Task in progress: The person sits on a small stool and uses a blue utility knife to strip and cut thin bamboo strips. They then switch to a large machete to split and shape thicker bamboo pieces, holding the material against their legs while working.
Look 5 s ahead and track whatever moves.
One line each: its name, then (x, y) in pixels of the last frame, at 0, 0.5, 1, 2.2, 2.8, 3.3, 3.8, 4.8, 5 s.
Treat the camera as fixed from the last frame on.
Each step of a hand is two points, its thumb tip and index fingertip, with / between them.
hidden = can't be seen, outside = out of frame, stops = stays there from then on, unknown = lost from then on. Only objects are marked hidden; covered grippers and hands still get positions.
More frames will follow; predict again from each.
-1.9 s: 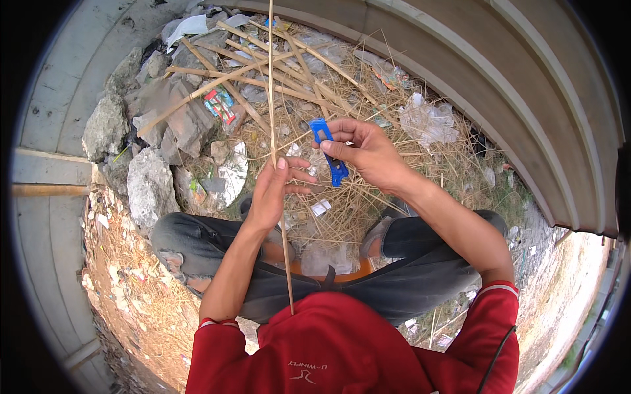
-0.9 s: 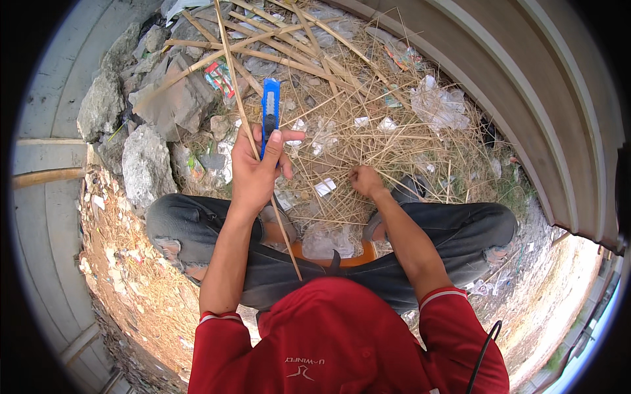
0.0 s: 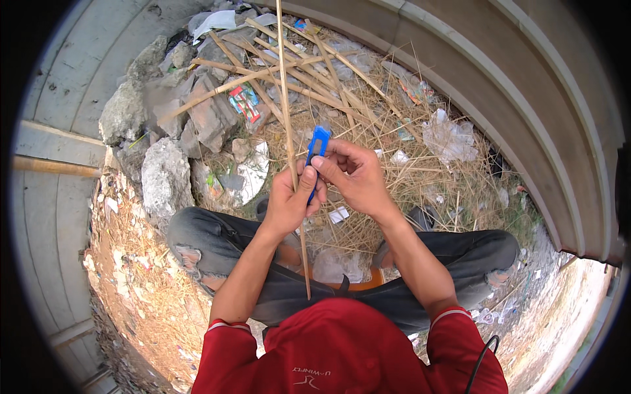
blue utility knife: (317, 160) (363, 157) hidden hidden (350, 127) (357, 132) (366, 110) (360, 151) (390, 105)
long thin bamboo strip: (291, 153) (268, 154) (272, 153) (271, 153) (306, 140) (304, 120) (301, 114) (330, 148) (337, 159)
left hand: (310, 167)/(323, 178) (277, 153)/(301, 151) (282, 156)/(305, 155) (280, 154)/(302, 154) (332, 141)/(319, 134) (334, 143)/(320, 134) (289, 118)/(314, 112) (325, 158)/(340, 157) (330, 171)/(345, 171)
right hand: (315, 161)/(311, 155) (360, 141)/(357, 148) (364, 184)/(368, 188) (365, 182)/(374, 184) (350, 139)/(349, 102) (353, 148)/(357, 102) (371, 111)/(353, 78) (356, 158)/(366, 152) (385, 108)/(395, 111)

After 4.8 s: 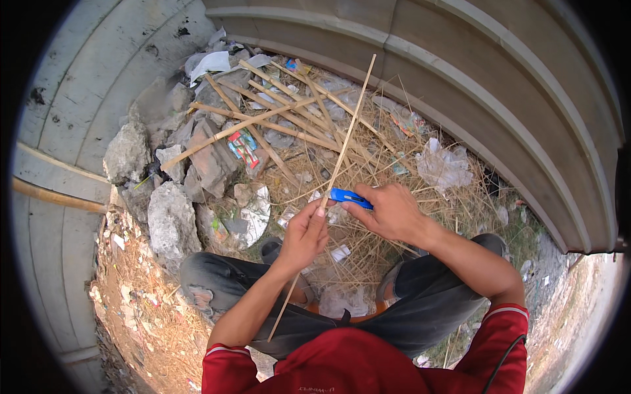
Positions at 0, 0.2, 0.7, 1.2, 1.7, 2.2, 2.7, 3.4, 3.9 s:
blue utility knife: (353, 199) (380, 150) (394, 178) (376, 187) (355, 195) (332, 231) (317, 230) (301, 198) (327, 209)
long thin bamboo strip: (326, 195) (334, 204) (307, 189) (326, 191) (341, 193) stops
large dark-bladed machete: hidden hidden hidden hidden hidden hidden (485, 315) (390, 235) (405, 249)
left hand: (320, 208)/(335, 205) (326, 220)/(341, 218) (306, 204)/(319, 203) (363, 212)/(365, 186) (351, 194)/(349, 209) (335, 235)/(329, 244) (319, 235)/(316, 242) (302, 202)/(310, 206) (328, 213)/(329, 217)
right hand: (349, 207)/(360, 199) (375, 155)/(385, 154) (399, 154)/(379, 178) (375, 178)/(368, 179) (519, 215)/(517, 212) (425, 322)/(436, 327) (485, 324)/(487, 324) (411, 271)/(421, 264) (414, 278)/(425, 273)

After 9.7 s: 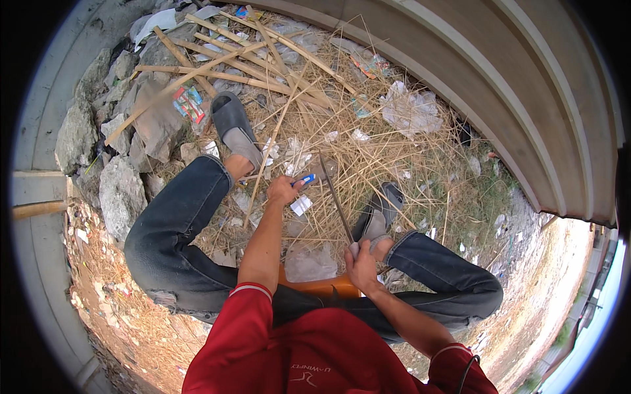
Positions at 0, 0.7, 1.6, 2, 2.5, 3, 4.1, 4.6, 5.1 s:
large dark-bladed machete: (339, 207) (338, 213) (337, 213) (337, 215) (339, 212) (336, 206) (352, 185) (407, 175) (437, 190)
right hand: (346, 251)/(360, 245) (347, 250)/(358, 244) (345, 250)/(356, 245) (347, 253)/(359, 247) (349, 246)/(358, 242) (346, 247)/(358, 242) (352, 232)/(362, 232) (397, 208)/(398, 212) (354, 182)/(356, 177)

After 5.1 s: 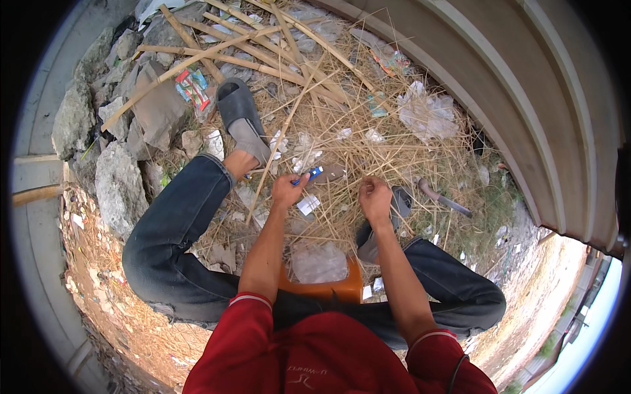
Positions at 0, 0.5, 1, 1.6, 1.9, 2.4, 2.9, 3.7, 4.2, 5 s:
blue utility knife: (309, 175) (306, 176) (306, 176) (307, 177) (308, 176) (309, 176) (308, 175) (309, 176) (307, 176) (364, 141)
long thin bamboo strip: (277, 144) (277, 144) (277, 144) (277, 144) (277, 144) (277, 144) (277, 144) (277, 144) (277, 144) (304, 117)
left hand: (309, 177)/(298, 183) (307, 173)/(297, 183) (307, 174)/(297, 184) (309, 175)/(298, 185) (309, 175)/(299, 185) (308, 174)/(298, 185) (309, 175)/(299, 186) (309, 174)/(298, 185) (307, 175)/(296, 186) (316, 153)/(311, 144)
right hand: (364, 185)/(366, 180) (335, 181)/(339, 177) (334, 180)/(336, 177) (334, 178)/(335, 176) (332, 177)/(336, 175) (346, 174)/(348, 174) (346, 176)/(347, 172) (341, 177)/(347, 174) (405, 64)/(406, 63) (365, 136)/(358, 138)

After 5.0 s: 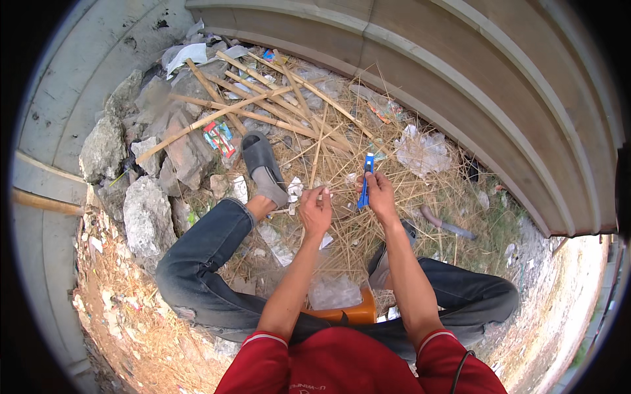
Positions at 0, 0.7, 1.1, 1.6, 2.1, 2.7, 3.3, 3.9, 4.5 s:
blue utility knife: (367, 180) (414, 101) (372, 188) (580, 282) hidden (335, 234) (473, 187) (428, 282) (428, 282)
long thin bamboo strip: (315, 164) (307, 140) (221, 73) (174, 92) (350, 150) (248, 230) (238, 149) (286, 129) (298, 159)
large dark-bladed machete: (448, 227) (448, 227) (448, 227) (448, 227) (448, 227) (448, 227) (448, 227) (441, 222) (457, 248)
left hand: (327, 192)/(322, 186) (291, 196)/(291, 198) (274, 190)/(281, 185) (210, 212)/(247, 237) (338, 276)/(370, 270) (174, 281)/(237, 233) (256, 160)/(263, 141) (309, 144)/(301, 138) (303, 166)/(297, 160)
right hand: (365, 174)/(361, 178) (393, 112)/(397, 108) (324, 196)/(329, 160) (434, 141)/(426, 128) (352, 152)/(333, 118) (331, 187)/(304, 184) (456, 178)/(440, 181) (419, 204)/(420, 206) (446, 252)/(449, 251)

